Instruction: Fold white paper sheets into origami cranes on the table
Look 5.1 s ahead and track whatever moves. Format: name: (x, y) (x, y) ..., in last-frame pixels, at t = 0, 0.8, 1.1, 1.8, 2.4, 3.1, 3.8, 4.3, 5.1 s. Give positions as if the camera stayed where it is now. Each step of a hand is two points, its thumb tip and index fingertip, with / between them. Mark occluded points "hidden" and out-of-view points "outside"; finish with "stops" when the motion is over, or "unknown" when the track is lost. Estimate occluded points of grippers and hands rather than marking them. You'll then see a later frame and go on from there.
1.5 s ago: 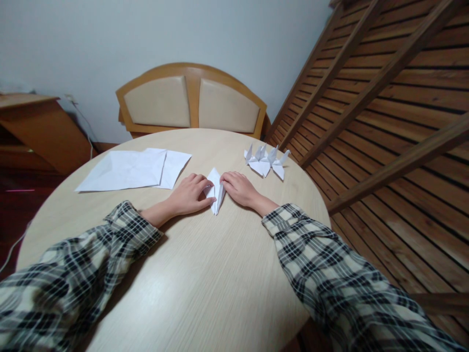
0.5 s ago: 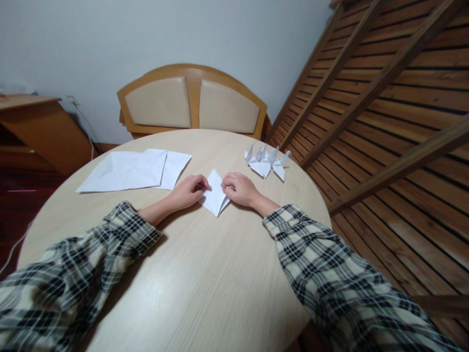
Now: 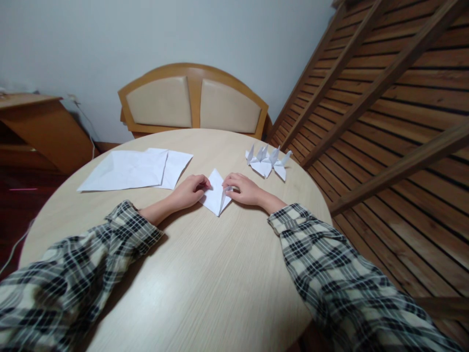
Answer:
left hand: (199, 192)/(209, 190) (201, 187)/(208, 189) (208, 179)/(204, 190) (210, 189)/(208, 186) (205, 186)/(203, 188) (207, 178)/(211, 183) (212, 187)/(211, 192) (212, 189)/(210, 191) (211, 185)/(204, 191)
right hand: (227, 192)/(224, 192) (229, 195)/(228, 192) (229, 191)/(230, 190) (230, 185)/(234, 186) (226, 188)/(229, 187) (228, 184)/(225, 181) (225, 185)/(223, 184) stops

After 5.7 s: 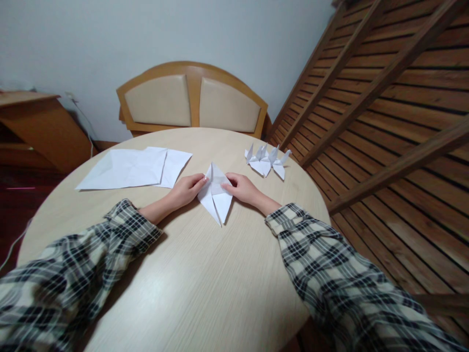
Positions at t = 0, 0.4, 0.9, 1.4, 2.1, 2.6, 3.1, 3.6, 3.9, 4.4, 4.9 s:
left hand: (208, 181)/(201, 190) (210, 187)/(200, 191) (212, 193)/(202, 193) (211, 190)/(202, 192) (211, 190)/(203, 192) (210, 189)/(203, 191) (210, 188)/(203, 191) (210, 188)/(207, 190) (210, 189)/(208, 190) (211, 189)/(206, 191) (212, 195)/(209, 194)
right hand: (222, 186)/(220, 186) (221, 180)/(219, 181) (223, 178)/(222, 180) (228, 179)/(225, 181) (227, 191)/(219, 189) (226, 186)/(222, 187) (226, 192)/(220, 191) (222, 192)/(219, 193) (219, 189)/(220, 193) (219, 180)/(216, 181) (224, 175)/(217, 171)

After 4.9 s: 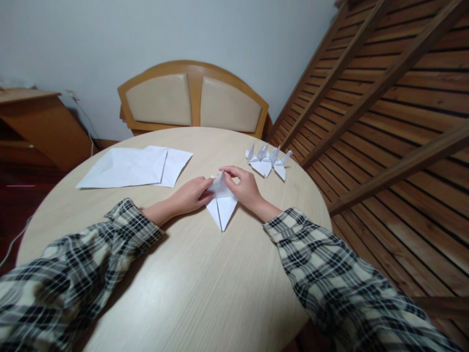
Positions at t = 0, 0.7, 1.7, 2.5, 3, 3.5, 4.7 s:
left hand: (212, 195)/(210, 194) (213, 193)/(208, 194) (211, 181)/(211, 180) (208, 176)/(205, 184) (207, 172)/(212, 175) (210, 171)/(212, 174) (210, 185)/(213, 179)
right hand: (225, 175)/(217, 171) (227, 169)/(220, 174) (219, 182)/(224, 191) (215, 186)/(220, 196) (213, 192)/(220, 198) (216, 190)/(219, 194) (224, 188)/(219, 172)

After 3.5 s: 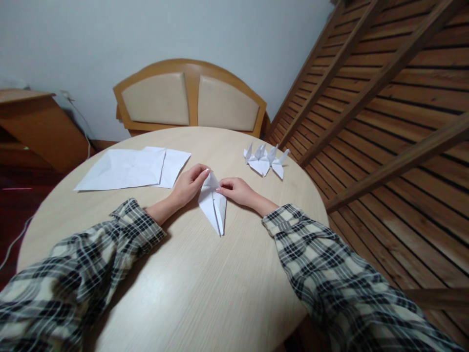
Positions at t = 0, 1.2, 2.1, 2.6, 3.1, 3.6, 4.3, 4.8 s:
partly folded white origami paper: (213, 200) (218, 195) (224, 200) (219, 188) stops
left hand: (209, 172)/(211, 175) (209, 185)/(212, 179) (222, 202)/(217, 188) (213, 190)/(215, 193) (213, 190)/(215, 187) (212, 193)/(220, 186) (214, 199)/(220, 187) (216, 197)/(214, 191)
right hand: (216, 190)/(218, 194) (223, 188)/(218, 172) (222, 187)/(211, 183) (231, 182)/(226, 183) (232, 180)/(230, 181) (211, 195)/(211, 178) unknown

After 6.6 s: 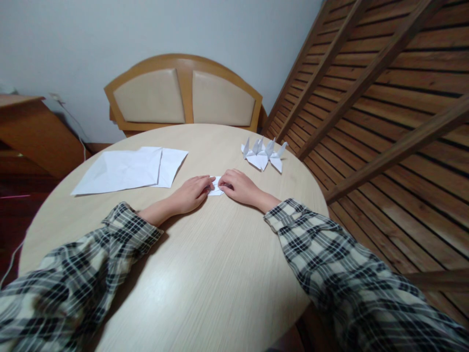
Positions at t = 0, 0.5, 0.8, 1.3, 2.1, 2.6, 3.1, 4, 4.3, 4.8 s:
left hand: (207, 191)/(213, 191) (216, 191)/(214, 190) (217, 190)/(214, 192) (212, 193)/(214, 193) (215, 194)/(212, 192) (208, 189)/(210, 188) (208, 190)/(213, 190) (214, 191)/(209, 194) (221, 202)/(213, 191) (213, 202)/(216, 192)

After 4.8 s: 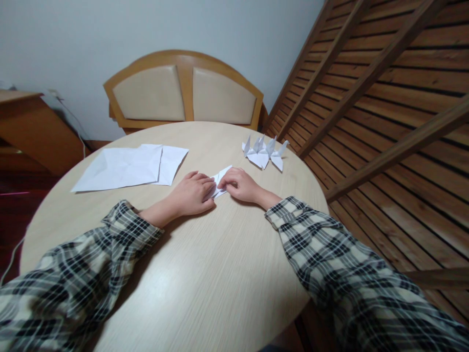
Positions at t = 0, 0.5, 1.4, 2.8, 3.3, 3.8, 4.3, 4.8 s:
partly folded white origami paper: (218, 184) (217, 185) (216, 183) (211, 192) (210, 187) (215, 181) stops
left hand: (213, 201)/(216, 191) (210, 193)/(217, 189) (212, 193)/(215, 188) (210, 184)/(202, 195) (205, 182)/(199, 182) (216, 196)/(212, 189) stops
right hand: (227, 186)/(219, 190) (226, 193)/(219, 189) (221, 189)/(219, 189) (224, 189)/(215, 186) (223, 187)/(218, 182) (223, 183)/(221, 179) (224, 179)/(224, 179) (225, 178)/(228, 179)

